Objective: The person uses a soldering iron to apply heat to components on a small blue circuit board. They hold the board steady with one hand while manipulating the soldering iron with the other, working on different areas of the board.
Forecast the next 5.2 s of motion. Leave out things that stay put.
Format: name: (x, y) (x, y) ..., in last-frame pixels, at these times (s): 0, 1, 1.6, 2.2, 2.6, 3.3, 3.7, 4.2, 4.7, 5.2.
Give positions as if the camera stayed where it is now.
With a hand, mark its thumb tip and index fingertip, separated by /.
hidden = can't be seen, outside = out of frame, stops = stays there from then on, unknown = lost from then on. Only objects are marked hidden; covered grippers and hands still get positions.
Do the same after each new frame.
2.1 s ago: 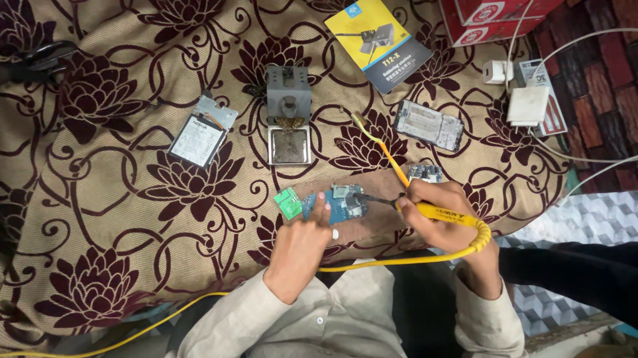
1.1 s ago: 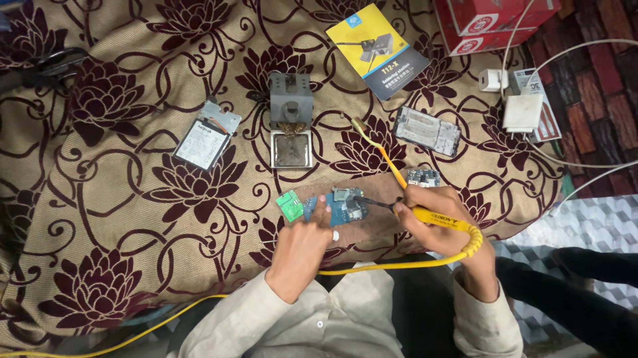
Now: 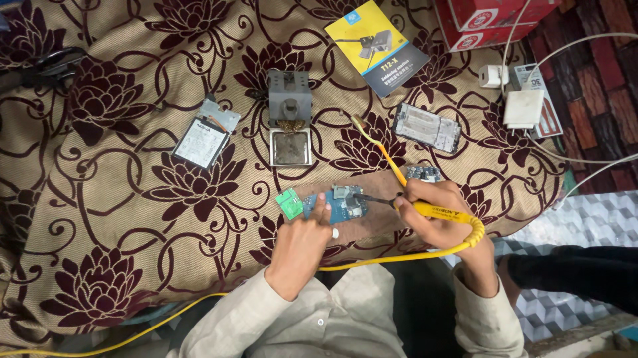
yellow soldering iron: (421, 208) (421, 207) (419, 209) (418, 212) (417, 212) (420, 208) (422, 205) (423, 205) (422, 205) (429, 196)
left hand: (319, 231)/(320, 213) (318, 232)/(321, 227) (317, 232)/(322, 221) (316, 231)/(320, 221) (315, 231)/(320, 218) (317, 231)/(321, 210) (320, 232)/(322, 208) (317, 231)/(322, 221) (318, 230)/(323, 213) (321, 229)/(324, 220)
right hand: (400, 204)/(423, 211) (399, 200)/(423, 209) (398, 206)/(419, 213) (395, 208)/(415, 214) (396, 209)/(416, 214) (397, 203)/(420, 210) (401, 199)/(423, 210) (401, 197)/(423, 209) (401, 199)/(422, 208) (411, 190)/(428, 201)

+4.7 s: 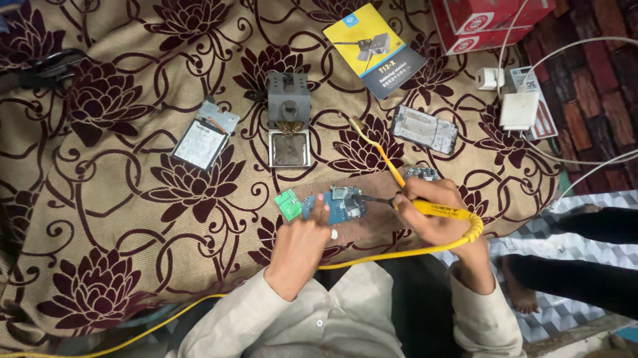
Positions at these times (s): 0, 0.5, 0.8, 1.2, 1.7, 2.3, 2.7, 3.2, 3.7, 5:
yellow soldering iron: (420, 206) (427, 198) (427, 200) (411, 218) (423, 198) (427, 199) (426, 201) (426, 198) (418, 215) (436, 200)
right hand: (399, 201)/(420, 209) (409, 191)/(426, 202) (410, 194)/(427, 207) (394, 213)/(414, 217) (404, 190)/(423, 200) (409, 191)/(428, 201) (408, 193)/(429, 203) (407, 191)/(426, 202) (397, 210)/(418, 216) (418, 190)/(435, 202)

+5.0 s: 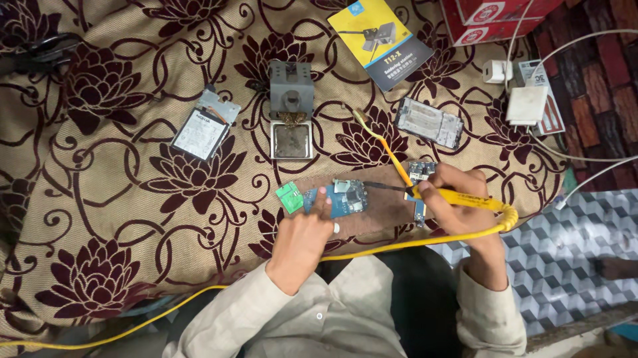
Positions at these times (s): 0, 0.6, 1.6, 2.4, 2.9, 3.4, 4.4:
yellow soldering iron: (439, 195) (427, 200) (389, 261) (381, 263) (408, 251) (423, 229) (434, 231)
left hand: (319, 226)/(324, 211) (327, 225)/(325, 209) (326, 221)/(330, 221) (333, 231)/(332, 237) (332, 232)/(332, 237) (333, 239)/(332, 244) (330, 233)/(331, 239)
right hand: (421, 184)/(438, 197) (408, 192)/(427, 203) (381, 255)/(389, 256) (378, 271)/(384, 267) (392, 244)/(406, 246) (406, 212)/(420, 228) (420, 218)/(434, 232)

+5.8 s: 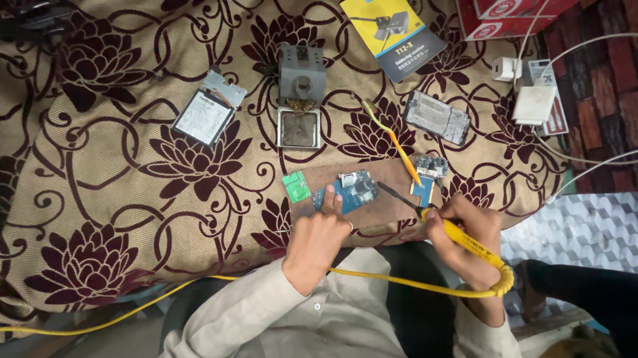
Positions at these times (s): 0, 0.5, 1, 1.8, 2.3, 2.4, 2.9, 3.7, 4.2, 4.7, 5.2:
yellow soldering iron: (445, 226) (434, 229) (433, 215) (435, 206) (433, 220) (433, 219) (430, 227) (416, 217) (413, 207) (414, 199) (420, 194)
blue circuit board with metal shields: (346, 193) (345, 194) (344, 193) (345, 193) (345, 194) (346, 193) (346, 194) (341, 191) (338, 186) (330, 180) (331, 179)
left hand: (333, 228)/(333, 230) (335, 227)/(334, 226) (336, 230)/(334, 235) (328, 228)/(330, 222) (335, 234)/(334, 234) (338, 234)/(337, 236) (340, 235)/(338, 239) (330, 224)/(331, 228) (315, 210)/(318, 187) (307, 205)/(312, 180) (311, 204)/(312, 179)
right hand: (431, 212)/(441, 225) (420, 214)/(433, 228) (418, 205)/(429, 215) (422, 195)/(435, 209) (420, 205)/(433, 217) (419, 207)/(432, 218) (415, 213)/(428, 226) (401, 204)/(413, 211) (401, 198)/(411, 208) (401, 190)/(415, 197) (405, 184)/(421, 190)

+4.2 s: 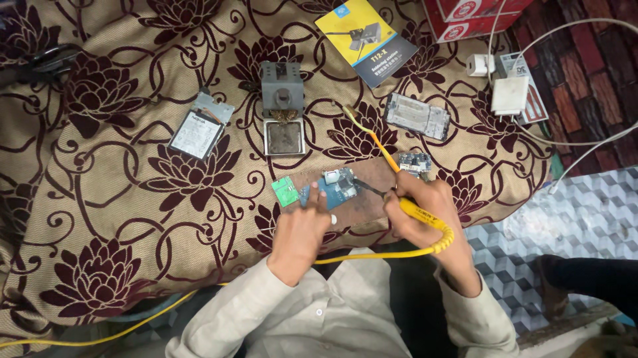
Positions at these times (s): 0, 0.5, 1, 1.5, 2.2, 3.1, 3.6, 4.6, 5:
yellow soldering iron: (404, 204) (405, 196) (411, 191) (422, 186) (486, 212) (506, 211) (499, 211) (493, 209) (493, 213)
yellow-orange toothbrush: (375, 138) (375, 138) (375, 138) (375, 138) (375, 138) (366, 150) (349, 147) (344, 154) (347, 162)
left hand: (315, 218)/(316, 196) (306, 213)/(310, 190) (310, 212)/(310, 189) (311, 212)/(308, 187) (313, 220)/(320, 208) (402, 185)/(418, 175) (404, 182)/(416, 174) (400, 180)/(404, 144) (350, 160)/(351, 140)
right hand: (391, 196)/(402, 205) (392, 188)/(406, 195) (396, 183)/(412, 188) (407, 176)/(423, 184) (481, 195)/(484, 209) (514, 201)/(513, 217) (503, 199)/(505, 215) (496, 197)/(498, 212) (495, 201)/(498, 216)

